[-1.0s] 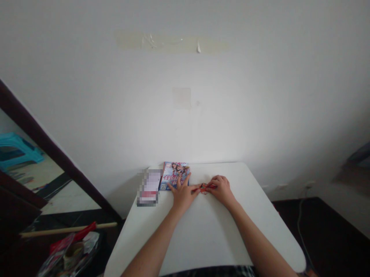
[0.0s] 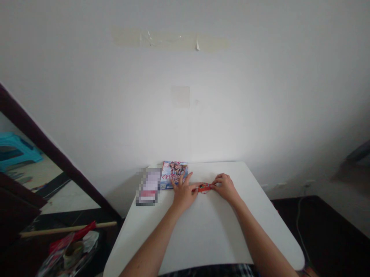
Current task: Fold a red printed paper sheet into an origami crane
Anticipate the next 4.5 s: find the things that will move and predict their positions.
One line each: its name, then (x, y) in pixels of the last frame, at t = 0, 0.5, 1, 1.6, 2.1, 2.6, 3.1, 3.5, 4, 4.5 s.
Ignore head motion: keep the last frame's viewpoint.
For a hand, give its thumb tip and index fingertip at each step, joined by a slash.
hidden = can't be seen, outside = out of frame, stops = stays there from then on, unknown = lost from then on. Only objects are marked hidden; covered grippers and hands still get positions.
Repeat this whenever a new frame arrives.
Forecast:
left hand: (197, 190)/(201, 185) (205, 191)/(202, 186) (204, 191)/(202, 185) (205, 191)/(206, 185) (206, 191)/(206, 185) (205, 189)/(205, 183) (204, 187)/(203, 182) stops

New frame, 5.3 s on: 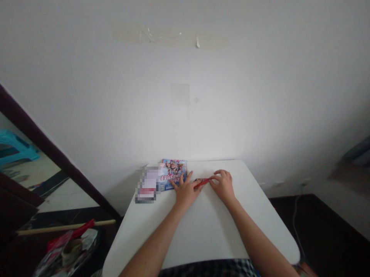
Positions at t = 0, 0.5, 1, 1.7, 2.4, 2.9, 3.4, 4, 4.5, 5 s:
left hand: (202, 186)/(202, 180) (200, 187)/(201, 179) (200, 187)/(201, 178) (202, 193)/(203, 184) stops

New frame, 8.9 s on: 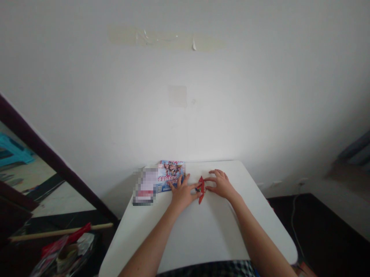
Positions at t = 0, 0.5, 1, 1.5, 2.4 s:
left hand: (202, 195)/(200, 184) (201, 193)/(200, 183) (197, 189)/(197, 183) stops

